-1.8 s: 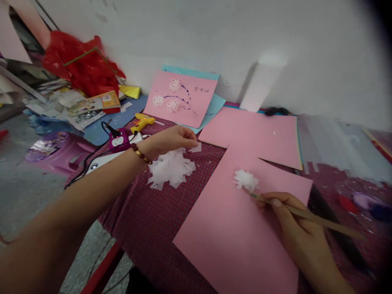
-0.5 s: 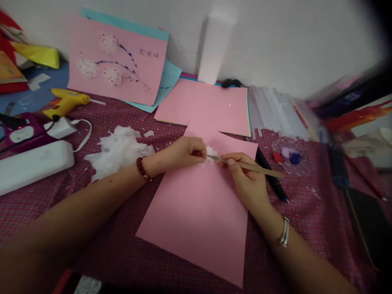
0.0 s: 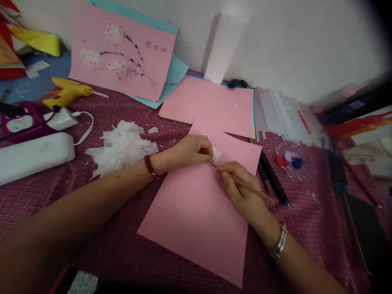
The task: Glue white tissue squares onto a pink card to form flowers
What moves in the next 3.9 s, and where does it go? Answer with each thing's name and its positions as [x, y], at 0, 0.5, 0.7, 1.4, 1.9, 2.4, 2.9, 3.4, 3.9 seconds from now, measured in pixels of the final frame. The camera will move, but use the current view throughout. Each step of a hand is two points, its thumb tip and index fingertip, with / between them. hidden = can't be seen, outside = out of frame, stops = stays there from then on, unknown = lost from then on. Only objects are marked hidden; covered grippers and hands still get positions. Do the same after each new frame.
flat wooden craft stick: [244, 184] [233, 188] [261, 177] [260, 174] [250, 165] [259, 177] [243, 187] [261, 176] [261, 177]
left hand: [206, 156]/[210, 160] [199, 130]/[203, 128] [159, 107]/[160, 113] [187, 140]/[187, 146] [202, 157]/[205, 158] [207, 159]/[209, 163] [206, 145]/[205, 147] [157, 124]/[157, 127] [148, 139]/[146, 143]
right hand: [224, 174]/[216, 171] [219, 182]/[211, 177] [236, 169]/[230, 170] [238, 167]/[232, 172] [230, 159]/[224, 159] [237, 169]/[230, 171] [226, 174]/[218, 173] [238, 166]/[231, 169] [236, 168]/[229, 170]

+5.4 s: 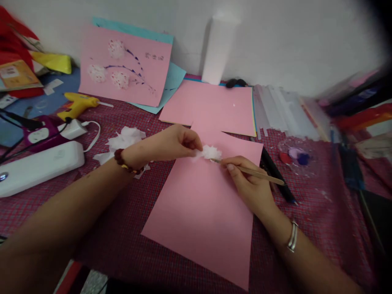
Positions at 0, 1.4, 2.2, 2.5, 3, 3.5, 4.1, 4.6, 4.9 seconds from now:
flat wooden craft stick: [250, 171] [230, 181] [255, 169] [254, 167] [256, 169] [256, 168] [262, 176] [249, 181] [242, 186]
left hand: [195, 155]/[202, 154] [164, 146]/[170, 143] [193, 166]/[196, 172] [205, 163]/[212, 170] [191, 169]/[198, 166] [193, 170]/[197, 174] [206, 159]/[205, 164] [201, 143]/[202, 144] [202, 146]/[202, 146]
right hand: [229, 165]/[222, 163] [220, 179]/[213, 173] [234, 162]/[227, 163] [234, 161]/[228, 162] [234, 162]/[228, 163] [234, 162]/[228, 163] [238, 167]/[231, 171] [228, 172]/[221, 172] [227, 175]/[218, 174]

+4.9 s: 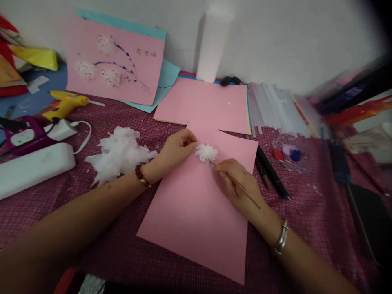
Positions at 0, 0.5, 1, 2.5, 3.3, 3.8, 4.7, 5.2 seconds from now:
flat wooden craft stick: [237, 185] [258, 171] [254, 175] [243, 171] [246, 175] [245, 169] [241, 175] [233, 182]
white tissue square: hidden hidden hidden [200, 171] [204, 172] [195, 171] [204, 161] [201, 161]
left hand: [197, 146]/[197, 145] [141, 117]/[143, 119] [152, 159]/[151, 160] [201, 161]/[202, 162] [198, 171]/[198, 175] [193, 166]/[196, 172] [198, 156]/[203, 155] [195, 146]/[202, 150]
right hand: [222, 174]/[213, 173] [236, 164]/[229, 166] [231, 167]/[224, 172] [226, 165]/[218, 163] [225, 168]/[217, 170] [225, 163]/[217, 162] [220, 168]/[213, 168] [217, 173]/[208, 171]

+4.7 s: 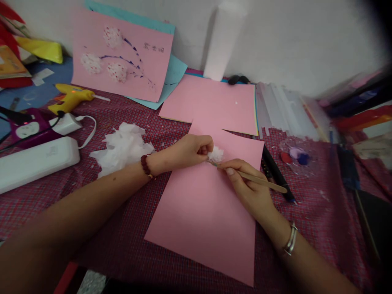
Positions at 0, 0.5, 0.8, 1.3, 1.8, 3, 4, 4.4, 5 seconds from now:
flat wooden craft stick: [250, 177] [241, 184] [231, 192] [257, 184] [254, 177] [259, 169] [234, 198] [246, 188] [247, 180]
white tissue square: hidden hidden hidden [172, 161] [175, 159] [213, 165] hidden hidden hidden
left hand: [204, 155]/[209, 155] [202, 145]/[208, 150] [201, 148]/[209, 151] [165, 165]/[164, 168] [172, 154]/[169, 158] [205, 160]/[208, 164] [190, 143]/[193, 146] [203, 145]/[201, 146] [192, 152]/[193, 152]
right hand: [228, 169]/[220, 168] [224, 174]/[215, 172] [219, 181]/[209, 174] [232, 175]/[223, 173] [232, 170]/[226, 167] [238, 162]/[231, 160] [222, 182]/[212, 174] [228, 177]/[218, 171] [226, 172]/[218, 169]

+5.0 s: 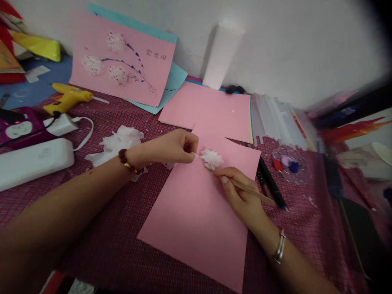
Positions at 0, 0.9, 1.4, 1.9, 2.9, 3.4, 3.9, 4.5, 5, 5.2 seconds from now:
flat wooden craft stick: [243, 187] [244, 186] [224, 192] [243, 194] [251, 180] [253, 186] [239, 197] [219, 207] [260, 190] [255, 189]
white tissue square: [170, 165] [170, 165] [170, 165] [170, 165] [201, 171] [209, 169] [205, 166] hidden hidden hidden
left hand: [191, 158]/[192, 158] [201, 160]/[206, 161] [198, 159]/[205, 160] [181, 143]/[189, 145] [195, 168]/[194, 174] [201, 164]/[198, 170] [207, 155]/[200, 160] [207, 154]/[198, 160] [202, 169]/[201, 165] [204, 162]/[200, 163]
right hand: [223, 178]/[215, 175] [224, 178]/[217, 175] [217, 184]/[207, 177] [224, 183]/[216, 179] [232, 172]/[225, 171] [233, 178]/[224, 179] [224, 184]/[216, 181] [217, 187]/[207, 182] [238, 178]/[229, 179] [233, 178]/[225, 180]

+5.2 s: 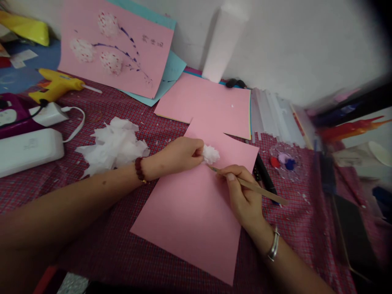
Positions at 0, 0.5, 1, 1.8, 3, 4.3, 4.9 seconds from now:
flat wooden craft stick: [250, 185] [242, 184] [245, 185] [246, 191] [257, 202] [237, 197] [245, 185]
white tissue square: hidden hidden [128, 141] [177, 151] [198, 188] [199, 147] [203, 164]
left hand: [200, 157]/[196, 158] [203, 150]/[198, 153] [134, 146]/[138, 143] [172, 154]/[170, 152] [193, 181]/[199, 182] [197, 149]/[198, 150] [199, 161]/[202, 160]
right hand: [229, 174]/[220, 176] [224, 175]/[216, 177] [222, 176]/[214, 176] [224, 179]/[215, 179] [230, 178]/[224, 180] [218, 183]/[209, 183] [223, 171]/[218, 169]

